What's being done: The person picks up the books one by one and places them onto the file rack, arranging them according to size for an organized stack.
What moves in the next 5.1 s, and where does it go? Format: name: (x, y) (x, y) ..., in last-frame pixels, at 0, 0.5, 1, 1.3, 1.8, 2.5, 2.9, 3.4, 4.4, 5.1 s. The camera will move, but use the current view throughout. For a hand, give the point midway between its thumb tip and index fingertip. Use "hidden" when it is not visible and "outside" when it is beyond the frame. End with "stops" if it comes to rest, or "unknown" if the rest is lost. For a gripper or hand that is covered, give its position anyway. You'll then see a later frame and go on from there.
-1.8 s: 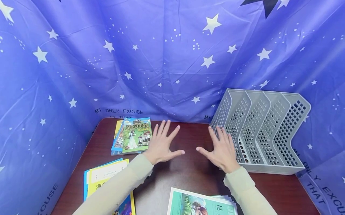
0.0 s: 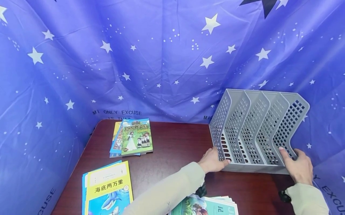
gray plastic file rack: (256, 132) (256, 132) (256, 132) (256, 132) (256, 131) (253, 132) (247, 132) (241, 131) (228, 130) (219, 129)
left hand: (229, 156) (230, 160) (230, 158) (230, 158) (231, 158) (227, 162) (221, 161) (213, 160) (198, 158) (188, 157)
right hand: (297, 149) (303, 154) (304, 159) (307, 161) (308, 161) (304, 161) (298, 161) (291, 160) (274, 159) (261, 158)

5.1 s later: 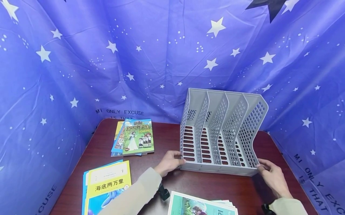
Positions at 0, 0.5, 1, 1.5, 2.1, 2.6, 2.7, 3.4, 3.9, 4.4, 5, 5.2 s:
gray plastic file rack: (221, 132) (216, 131) (208, 131) (202, 130) (195, 130) (192, 130) (190, 130) stops
left hand: (189, 159) (182, 158) (176, 159) (169, 159) (162, 159) (159, 159) stops
right hand: (263, 163) (256, 164) (248, 162) (240, 161) (233, 161) (229, 159) stops

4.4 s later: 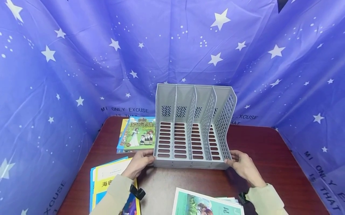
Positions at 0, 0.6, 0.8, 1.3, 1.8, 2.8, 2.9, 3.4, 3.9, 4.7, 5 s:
left hand: (161, 155) (161, 155) (161, 155) (161, 155) (161, 156) (171, 156) (176, 161) (180, 196) (182, 205) (183, 208) (183, 209)
right hand: (232, 157) (232, 157) (232, 157) (232, 157) (232, 157) (236, 168) (236, 172) (242, 192) (241, 206) stops

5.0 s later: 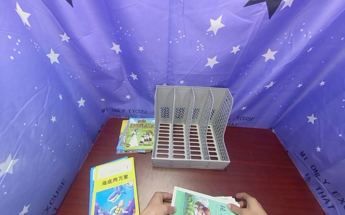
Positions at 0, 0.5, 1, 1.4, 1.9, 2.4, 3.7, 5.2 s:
green book with butterfly and flower cover: (204, 207) (202, 205) (199, 200) (195, 197) (194, 195) (193, 195) (194, 195) (197, 172)
left hand: (181, 207) (179, 201) (177, 191) (174, 187) (173, 183) (173, 183) (174, 172) (171, 157)
right hand: (237, 202) (234, 198) (229, 188) (226, 182) (224, 179) (223, 178) (224, 175) (244, 161)

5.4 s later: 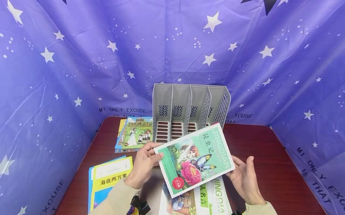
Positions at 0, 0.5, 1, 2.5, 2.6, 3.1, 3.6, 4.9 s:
green book with butterfly and flower cover: (194, 160) (193, 149) (192, 148) (195, 150) (195, 150) (194, 151) (192, 153) (161, 133)
left hand: (167, 151) (165, 149) (164, 150) (177, 131) (176, 131) (175, 133) (174, 136) (143, 132)
right hand: (243, 157) (226, 151) (217, 150) (217, 150) (217, 150) (217, 149) (215, 150) (221, 155)

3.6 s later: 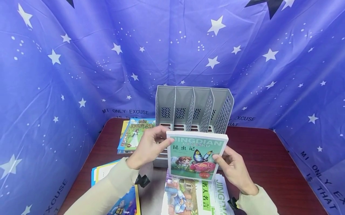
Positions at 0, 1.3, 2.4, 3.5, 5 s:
green book with butterfly and flower cover: (195, 156) (164, 135) (153, 124) (160, 121) (161, 116)
left hand: (178, 138) (146, 134) (141, 120) (157, 116) (160, 118)
right hand: (218, 152) (223, 158) (233, 184) (230, 195) (226, 203)

